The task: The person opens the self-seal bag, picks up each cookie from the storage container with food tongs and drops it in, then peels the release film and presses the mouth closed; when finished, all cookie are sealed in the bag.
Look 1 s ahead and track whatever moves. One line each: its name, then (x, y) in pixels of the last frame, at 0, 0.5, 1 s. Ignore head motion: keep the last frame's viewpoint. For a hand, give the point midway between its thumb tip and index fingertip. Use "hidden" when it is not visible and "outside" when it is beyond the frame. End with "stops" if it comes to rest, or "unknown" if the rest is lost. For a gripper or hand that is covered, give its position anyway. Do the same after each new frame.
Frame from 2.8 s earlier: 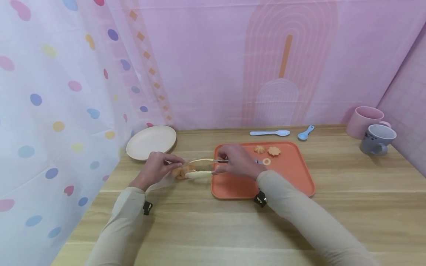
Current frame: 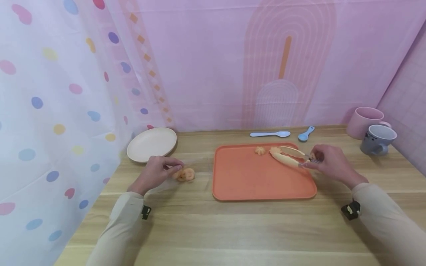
metal food tongs with cream tips: hidden (306, 161) (296, 165)
flower-shaped cookie: hidden (270, 150) (257, 157)

